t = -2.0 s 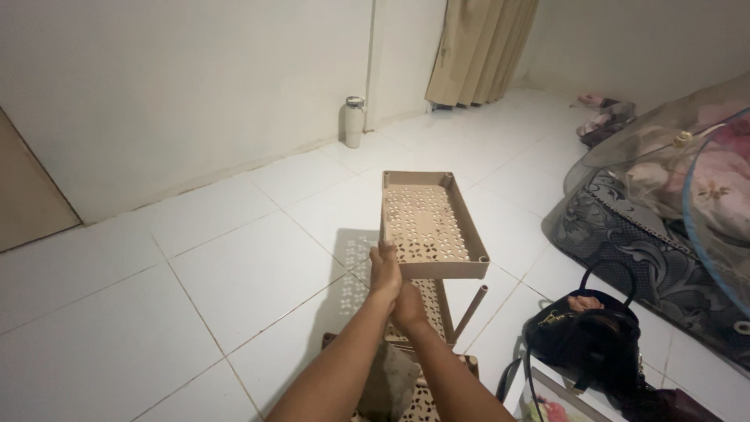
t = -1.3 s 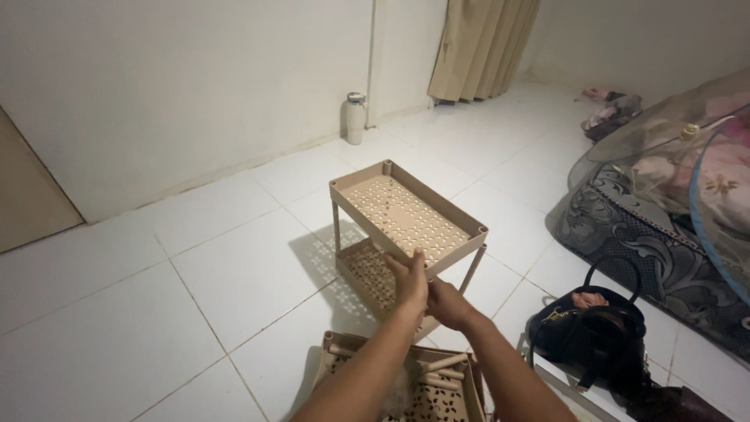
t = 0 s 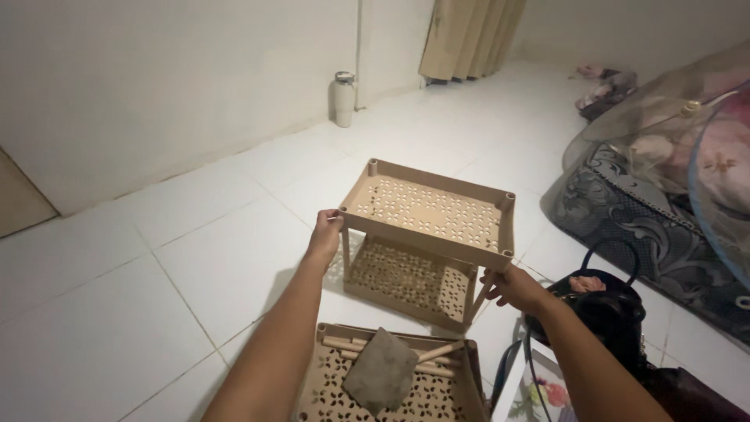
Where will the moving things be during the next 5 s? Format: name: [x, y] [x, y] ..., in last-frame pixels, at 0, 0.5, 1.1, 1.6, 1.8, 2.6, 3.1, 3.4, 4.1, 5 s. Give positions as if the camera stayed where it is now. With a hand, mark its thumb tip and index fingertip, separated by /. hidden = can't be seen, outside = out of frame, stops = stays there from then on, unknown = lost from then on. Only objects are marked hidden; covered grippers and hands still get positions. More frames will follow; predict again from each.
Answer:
tan perforated plastic tray: [427, 213] [423, 217] [422, 219] [420, 218] [421, 214] [427, 191] [426, 221] [416, 292] [394, 372] [396, 367]
left hand: [341, 215]/[339, 211] [337, 237]/[337, 235] [335, 233]/[340, 231] [329, 230]/[341, 230] [333, 217]/[347, 225] [336, 193]/[344, 200] [303, 244]/[312, 250] [289, 321]/[304, 315] [296, 403]/[308, 406] [296, 393]/[308, 400]
right hand: [488, 276]/[485, 274] [491, 271]/[487, 259] [518, 243]/[501, 243] [516, 244]/[498, 241] [520, 242]/[502, 237] [530, 223]/[515, 217] [557, 272]/[534, 262] [545, 346]/[518, 331] [499, 411]/outside [493, 408]/[476, 421]

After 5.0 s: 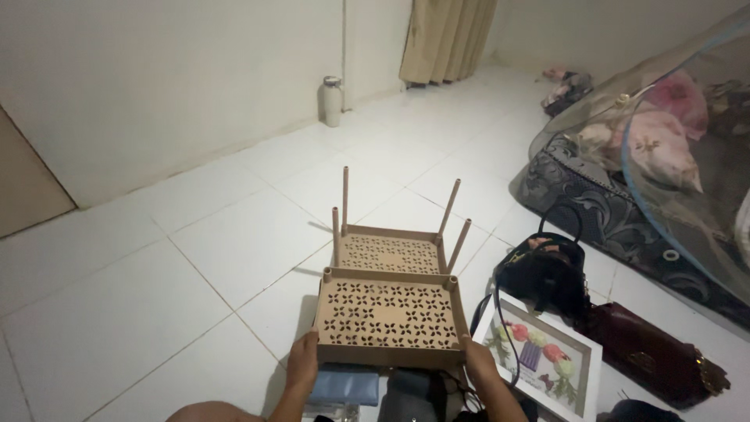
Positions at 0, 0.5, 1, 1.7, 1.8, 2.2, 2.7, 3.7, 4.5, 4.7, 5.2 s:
tan perforated plastic tray: [389, 314] [394, 320] [394, 357] [394, 367] stops
grey cloth: [380, 304] [380, 304] [380, 304] [380, 304] [380, 304] [380, 304] [381, 299] [409, 256] [462, 250] [463, 243] [478, 226]
left hand: [313, 329]/[321, 339] [318, 343]/[319, 337] [314, 387]/[304, 378] [317, 353]/[295, 333] [329, 318]/[308, 294] [378, 284]/[363, 256] [365, 308]/[362, 288] [417, 269]/[407, 259] [456, 246]/[453, 238] [452, 241]/[448, 234] [453, 229]/[446, 194]
right hand: [465, 332]/[453, 346] [476, 345]/[475, 355] [471, 386]/[469, 383] [468, 365]/[478, 371] [461, 329]/[470, 325] [393, 280]/[410, 258] [387, 308]/[397, 295] [415, 259]/[413, 262] [493, 240]/[498, 235] [461, 241]/[498, 215] [449, 229]/[465, 213]

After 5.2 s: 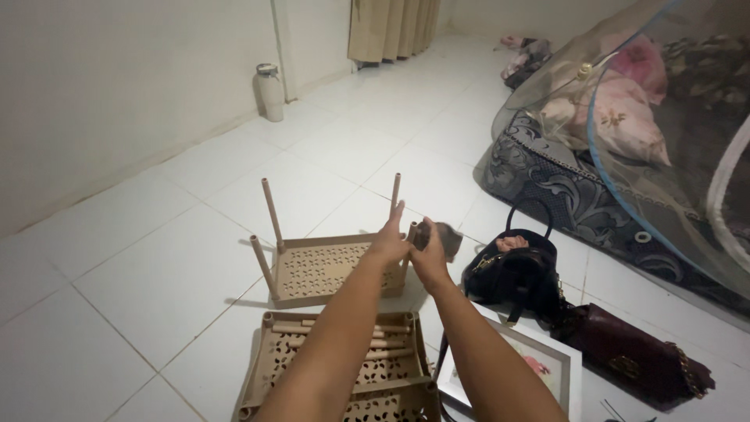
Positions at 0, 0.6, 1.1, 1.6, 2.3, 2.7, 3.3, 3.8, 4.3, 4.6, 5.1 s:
grey cloth: [439, 239] [422, 257] [421, 243] [422, 276] [426, 256] [422, 244] [418, 244] [412, 267] [412, 257] [414, 224] [416, 250]
left hand: [410, 244]/[398, 199] [414, 236]/[420, 235] [415, 237]/[411, 238] [411, 237]/[412, 237] [412, 239]/[410, 239] [412, 238]/[414, 229] [260, 242]/[264, 250] [264, 244]/[269, 241] [265, 244]/[269, 243] [261, 249]/[268, 254] [275, 248]/[283, 267]
right hand: [406, 243]/[424, 218] [425, 248]/[445, 241] [398, 260]/[412, 232] [409, 282]/[405, 270] [398, 254]/[402, 244] [400, 245]/[405, 239] [405, 251]/[409, 243] [400, 280]/[401, 275] [400, 265]/[403, 263] [403, 242]/[405, 239] [408, 260]/[408, 257]

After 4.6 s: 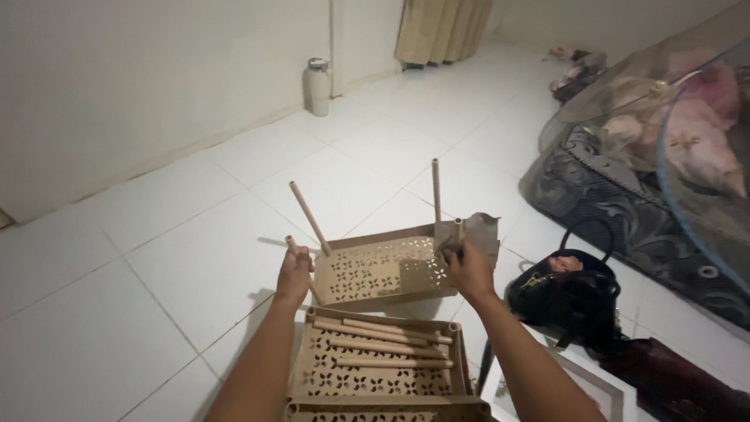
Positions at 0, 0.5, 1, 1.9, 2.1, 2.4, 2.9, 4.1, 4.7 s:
tan rack base with four posts: [382, 267] [376, 277] stops
grey cloth: [472, 237] [469, 265] [465, 289] [477, 247] [472, 257] [465, 282] [464, 276] [464, 284] [475, 263]
left hand: [305, 247]/[310, 253] [319, 248]/[323, 267] [318, 253]/[319, 275] stops
right hand: [450, 254]/[451, 251] [450, 273]/[450, 269] [443, 294]/[446, 292] [457, 252]/[461, 256] [453, 262]/[458, 266] [446, 290]/[448, 286] [443, 285]/[446, 285] [443, 290]/[448, 289] [449, 264]/[458, 267]

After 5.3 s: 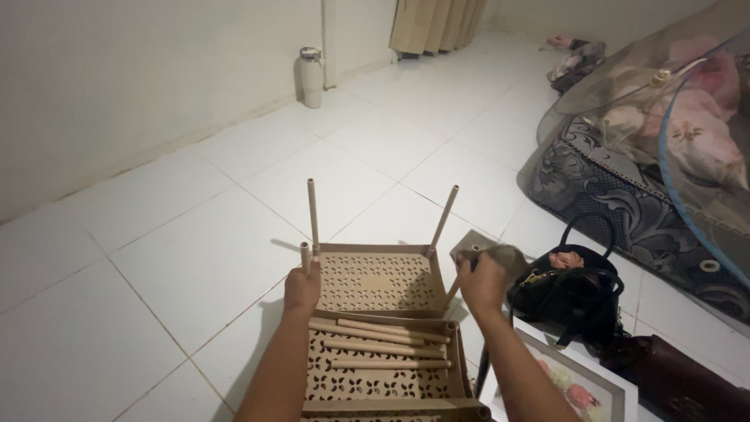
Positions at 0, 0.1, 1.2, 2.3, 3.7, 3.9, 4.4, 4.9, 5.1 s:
grey cloth: [490, 257] [486, 266] [489, 261] [474, 287] [474, 282] [472, 285] [483, 263] [496, 260] [496, 259]
left hand: [318, 258]/[318, 279] [316, 258]/[317, 278] [319, 258]/[318, 277] [319, 258]/[319, 275] [317, 255]/[319, 277] [318, 255]/[321, 276] [318, 253]/[319, 274] [326, 250]/[300, 259] [351, 306]/[336, 309]
right hand: [462, 257]/[471, 261] [458, 269]/[467, 273] [464, 263]/[472, 263] [448, 290]/[456, 291] [448, 288]/[455, 288] [448, 288]/[455, 288] [458, 267]/[466, 269] [464, 258]/[471, 261] [463, 257]/[471, 261]

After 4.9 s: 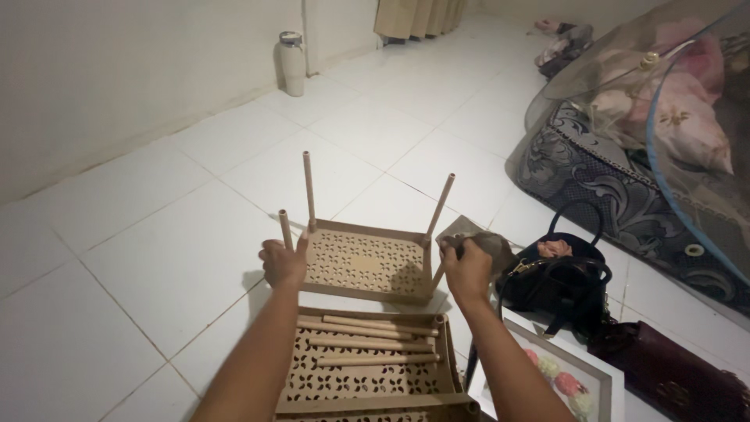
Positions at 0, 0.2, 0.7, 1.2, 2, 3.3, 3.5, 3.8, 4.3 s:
tan perforated plastic tray: [375, 411] [375, 411] [375, 411] [354, 404] [359, 394] stops
tan rack base with four posts: [364, 261] [364, 263] [363, 267] [365, 266] [358, 270] [374, 236] [365, 236] [358, 242] [359, 241]
grey cloth: [477, 243] [477, 242] [476, 247] [477, 252] [470, 262] [499, 253] [491, 246] [457, 231] [431, 225]
left hand: [306, 237]/[280, 247] [331, 294]/[316, 297] [357, 414]/[347, 408] outside [435, 274]/[425, 253] [396, 227]/[396, 241] [356, 222]/[357, 240] [346, 220]/[343, 240] [340, 220]/[338, 241]
right hand: [445, 242]/[452, 244] [443, 241]/[452, 244] [443, 245]/[451, 243] [441, 249]/[451, 251] [435, 264]/[439, 261] [469, 251]/[477, 253] [461, 248]/[469, 250] [432, 242]/[438, 241] [417, 241]/[417, 235]

